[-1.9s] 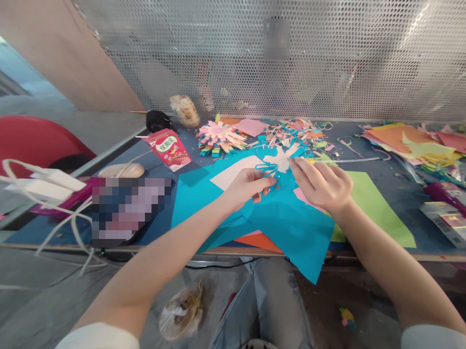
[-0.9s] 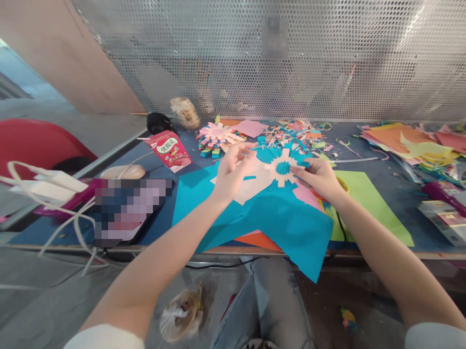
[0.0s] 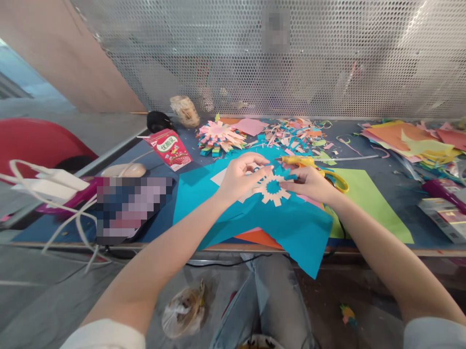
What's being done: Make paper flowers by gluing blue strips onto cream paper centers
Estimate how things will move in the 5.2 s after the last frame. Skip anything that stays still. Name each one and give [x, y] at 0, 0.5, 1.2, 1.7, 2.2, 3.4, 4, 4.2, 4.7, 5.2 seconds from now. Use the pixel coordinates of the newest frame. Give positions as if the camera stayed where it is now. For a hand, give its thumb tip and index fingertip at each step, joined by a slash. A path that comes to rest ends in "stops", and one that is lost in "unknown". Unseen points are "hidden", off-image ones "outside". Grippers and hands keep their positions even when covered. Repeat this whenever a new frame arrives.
blue and cream paper flower: [273, 186] [274, 186] [291, 154] [284, 161] [305, 136] [284, 155] [298, 143] [290, 155] [287, 159] [286, 161]
left hand: [272, 168]/[268, 167] [271, 165]/[271, 168] [272, 168]/[273, 159] [279, 176]/[273, 163] [281, 180]/[280, 166] [272, 170]/[269, 155] [272, 167]/[268, 147] [272, 167]/[267, 149] [272, 168]/[268, 152] [275, 175]/[274, 158]
right hand: [278, 185]/[292, 191] [278, 186]/[300, 189] [297, 155]/[308, 166] [288, 161]/[300, 170] [311, 140]/[311, 151] [297, 157]/[299, 168] [304, 145]/[308, 156] [296, 154]/[306, 163] [294, 159]/[307, 169] [293, 160]/[305, 170]

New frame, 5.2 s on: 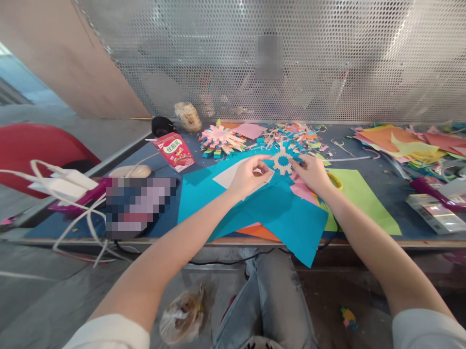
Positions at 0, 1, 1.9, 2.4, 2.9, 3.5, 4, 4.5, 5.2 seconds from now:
blue and cream paper flower: [283, 161] [284, 155] [298, 143] [284, 152] [270, 153] [278, 159] [278, 160] [276, 161] [275, 163]
small blue paper strip: hidden [248, 177] [248, 177] [248, 177] [248, 177] [252, 174] [250, 171] [249, 147] [250, 148]
left hand: [273, 174]/[272, 159] [274, 179]/[281, 170] [315, 221]/[330, 215] [279, 165]/[272, 155] [268, 159]/[261, 163] [247, 176]/[253, 173] [246, 173]/[254, 165] [248, 154]/[254, 146] [252, 153]/[254, 149]
right hand: [290, 160]/[301, 170] [292, 157]/[299, 166] [306, 146]/[304, 150] [292, 156]/[296, 160] [283, 165]/[287, 167] [284, 163]/[292, 173] stops

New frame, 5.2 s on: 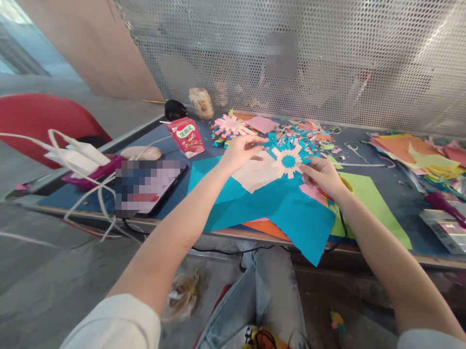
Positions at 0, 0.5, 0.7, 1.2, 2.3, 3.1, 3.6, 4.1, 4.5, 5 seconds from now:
blue and cream paper flower: [288, 161] [284, 167] [271, 196] stops
yellow hot glue gun: [308, 163] [308, 163] [308, 163] [312, 164] [301, 151] [304, 149] [320, 159] [325, 164] [328, 168] [328, 168]
small blue paper strip: [265, 142] [267, 143] [259, 135] [267, 145] [261, 147] [263, 147] [292, 116] [298, 121] [302, 124] [306, 127]
left hand: [266, 148]/[268, 143] [270, 148]/[266, 148] [262, 141]/[258, 142] [271, 151]/[266, 152] [264, 152]/[260, 156] [265, 150]/[261, 152] [294, 122]/[288, 121] [309, 130]/[307, 130] [308, 130]/[307, 131] [306, 133]/[303, 133]
right hand: [298, 164]/[305, 173] [292, 173]/[294, 176] [292, 188]/[292, 177] [300, 165]/[325, 163] [298, 164]/[305, 157] [303, 163]/[309, 159] [318, 165]/[327, 157] [314, 164]/[333, 167] [293, 172]/[295, 176] [283, 188]/[292, 180]

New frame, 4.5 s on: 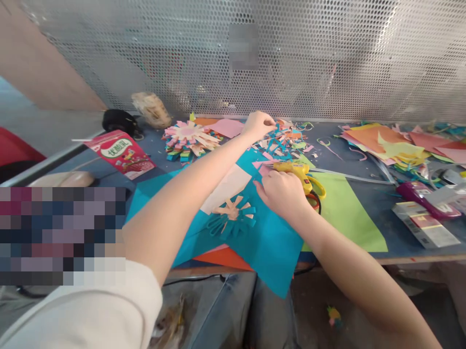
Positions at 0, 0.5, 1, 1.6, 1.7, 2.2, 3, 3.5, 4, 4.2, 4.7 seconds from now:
blue and cream paper flower: [231, 215] [231, 215] [227, 225] [232, 224] [233, 219] [254, 180] [249, 169] [250, 163] [238, 174] [239, 176] [237, 178]
small blue paper strip: [265, 123] [271, 126] [230, 135] [210, 157] [211, 156] [202, 149] [196, 145] [197, 147] [204, 153] [209, 157] [212, 163]
large blue paper sheet: [264, 234] [264, 234] [256, 257] stops
left hand: [275, 128]/[274, 129] [273, 132]/[270, 132] [235, 138]/[234, 140] [218, 160]/[212, 166] [218, 161]/[214, 166] [208, 153]/[205, 157] [203, 150]/[201, 153] [203, 149]/[200, 154] [210, 157]/[207, 162] [215, 160]/[211, 165] [220, 168]/[217, 171]
right hand: [256, 181]/[263, 183] [247, 201]/[260, 189] [249, 223]/[256, 204] [236, 219]/[243, 204] [236, 214]/[245, 200] [254, 178]/[260, 165] [264, 190]/[251, 161] [255, 172]/[269, 178] [245, 180]/[255, 176] [246, 179]/[255, 175] [247, 181]/[255, 179]

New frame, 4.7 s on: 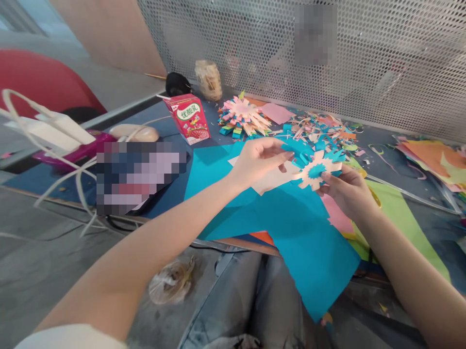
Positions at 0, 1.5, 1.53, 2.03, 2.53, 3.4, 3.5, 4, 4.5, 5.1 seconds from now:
blue and cream paper flower: [316, 170] [319, 174] [319, 174] [319, 180] [317, 182] [339, 157] [328, 161] [313, 170] [314, 176] [318, 174]
small blue paper strip: [288, 148] [298, 172] [298, 172] [301, 177] [300, 179] hidden hidden hidden hidden hidden
left hand: [296, 155]/[291, 158] [304, 177]/[300, 174] [304, 179]/[300, 174] [308, 187]/[301, 176] [308, 189]/[301, 180] [283, 141]/[288, 138] [284, 142]/[289, 134] [293, 146]/[291, 151] [297, 156]/[291, 160] [306, 176]/[300, 175]
right hand: [323, 175]/[324, 175] [332, 190]/[320, 192] [332, 190]/[320, 191] [324, 197]/[321, 199] [323, 200]/[313, 207] [336, 168]/[340, 163] [330, 170]/[333, 164] [317, 179]/[318, 175] [315, 181]/[320, 176] [329, 177]/[329, 177]

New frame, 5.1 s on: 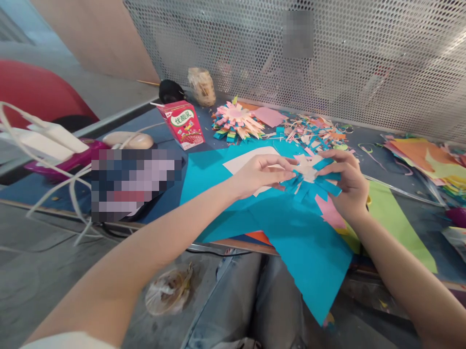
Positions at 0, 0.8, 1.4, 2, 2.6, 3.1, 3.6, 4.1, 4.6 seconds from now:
blue and cream paper flower: [307, 173] [305, 174] [298, 180] [297, 182] [287, 156] [275, 149] stops
yellow hot glue gun: [332, 166] [332, 166] [332, 166] [332, 166] [332, 166] [344, 161] [315, 160] [313, 159] [310, 159]
left hand: [296, 175]/[291, 174] [295, 166]/[298, 161] [293, 193]/[301, 169] [294, 198]/[301, 172] [283, 157]/[276, 157] [273, 145]/[261, 153] stops
right hand: [318, 176]/[318, 175] [316, 181]/[316, 179] [315, 186]/[309, 186] [314, 187]/[308, 188] [338, 160]/[349, 163] [331, 171]/[346, 168] [314, 173]/[324, 168] [315, 171]/[322, 164] [313, 171]/[320, 163]

